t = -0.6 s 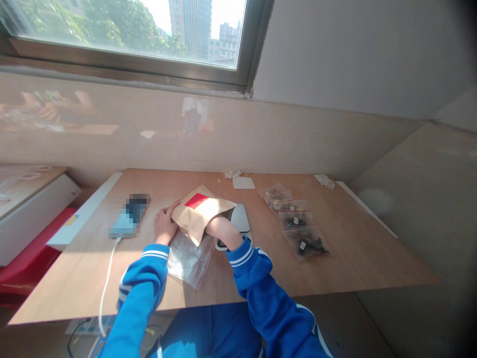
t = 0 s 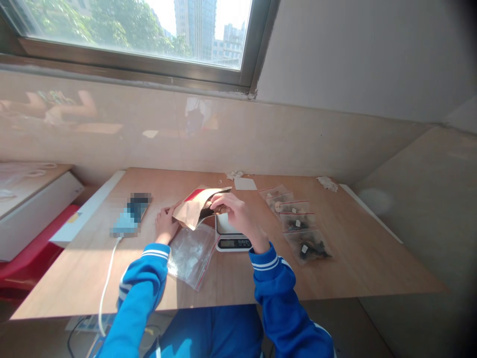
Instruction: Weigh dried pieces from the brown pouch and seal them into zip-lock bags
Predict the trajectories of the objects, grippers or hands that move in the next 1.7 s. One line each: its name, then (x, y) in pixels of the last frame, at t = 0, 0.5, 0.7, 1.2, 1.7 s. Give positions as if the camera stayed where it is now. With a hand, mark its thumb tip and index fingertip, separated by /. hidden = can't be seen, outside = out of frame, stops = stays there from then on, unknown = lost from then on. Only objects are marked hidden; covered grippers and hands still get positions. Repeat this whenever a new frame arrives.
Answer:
brown paper pouch with red label: (198, 206) (197, 198) stops
handful of dried brown pieces: (221, 209) (245, 193) (235, 211) (231, 215) (233, 216)
right hand: (226, 208)/(211, 209) (242, 199)/(246, 195) (236, 209)/(237, 205) (238, 209)/(235, 204) (241, 209)/(240, 206)

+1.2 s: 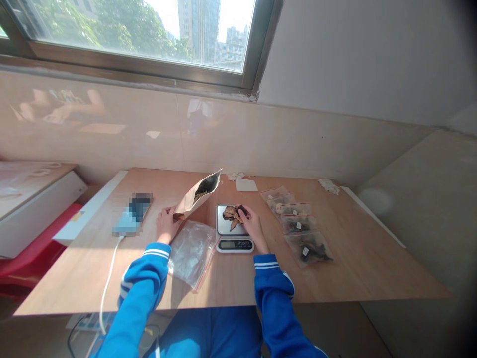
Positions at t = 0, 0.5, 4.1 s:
brown paper pouch with red label: (198, 197) (198, 197) (181, 212)
left hand: (180, 218)/(177, 207) (179, 218)/(177, 207) (160, 212)/(157, 207)
right hand: (239, 210)/(237, 205) (242, 210)/(241, 207) (187, 238)/(177, 225)

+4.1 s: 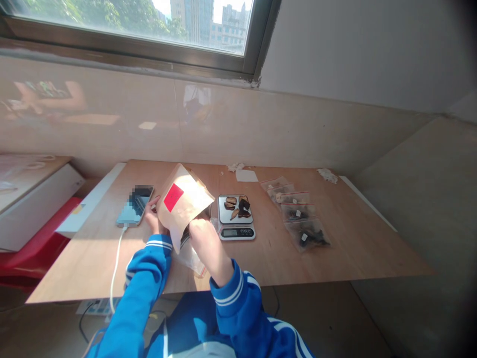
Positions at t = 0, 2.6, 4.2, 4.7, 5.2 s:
brown paper pouch with red label: (183, 203) (179, 200) (188, 213) (187, 209) hidden
left hand: (163, 203)/(159, 198) (163, 203)/(158, 198) (166, 203)/(162, 197) (172, 204)/(166, 196) unknown
right hand: (191, 227)/(181, 215) (227, 211)/(228, 198) unknown

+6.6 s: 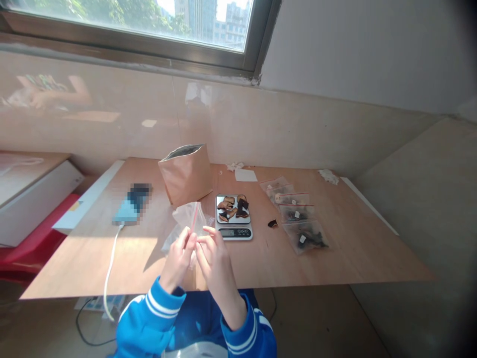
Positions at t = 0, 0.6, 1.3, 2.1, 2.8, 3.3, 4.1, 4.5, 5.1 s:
clear zip-lock bag with red strip: (191, 224) (194, 222) (199, 222) (200, 222) (200, 223) (199, 224) (197, 225) (195, 226) (191, 229)
handful of dried brown pieces: (233, 209) (233, 209) (233, 209) (226, 208) (231, 206) (234, 203) (226, 206) (230, 204) (192, 226)
left hand: (193, 233)/(194, 240) (187, 214)/(188, 224) (192, 208)/(198, 203) unknown
right hand: (201, 245)/(194, 243) (246, 215)/(238, 210) (242, 214)/(239, 210) (227, 204)/(230, 193) (237, 209)/(235, 201) (239, 196)/(235, 190) (222, 209)/(224, 196) (227, 201)/(228, 201) (190, 226)/(178, 218)

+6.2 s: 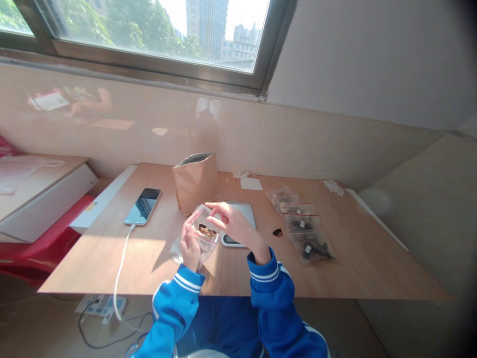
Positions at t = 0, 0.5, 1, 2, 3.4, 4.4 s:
clear zip-lock bag with red strip: (204, 231) (200, 229) (214, 225) (222, 230) (227, 235) (224, 238)
handful of dried brown pieces: (206, 232) (201, 234) (217, 234) (223, 237) (228, 241) (226, 242)
left hand: (188, 226)/(195, 216) (180, 222)/(193, 214) (193, 225)/(194, 223) (199, 216)/(200, 215) (204, 220)/(204, 223) (211, 230)/(210, 230)
right hand: (208, 217)/(203, 205) (219, 211)/(211, 201) (230, 219)/(219, 213) (250, 222)/(241, 225) (256, 226)/(246, 230) (244, 231)/(241, 229)

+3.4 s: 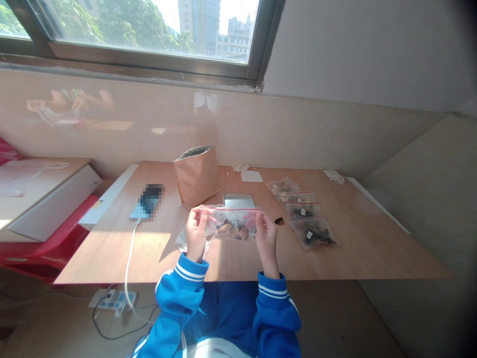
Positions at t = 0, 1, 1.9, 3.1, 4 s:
clear zip-lock bag with red strip: (230, 225) (227, 228) (223, 234) (226, 228) (327, 239)
handful of dried brown pieces: (231, 231) (229, 231) (225, 236) (227, 230) (329, 242)
left hand: (207, 209)/(207, 212) (214, 218)/(213, 219) (220, 222)/(225, 223) (216, 219)/(217, 222) (194, 210)/(199, 205)
right hand: (257, 212)/(248, 218) (246, 218)/(243, 217) (230, 217)/(225, 226) (238, 221)/(233, 225) (338, 227)/(349, 225)

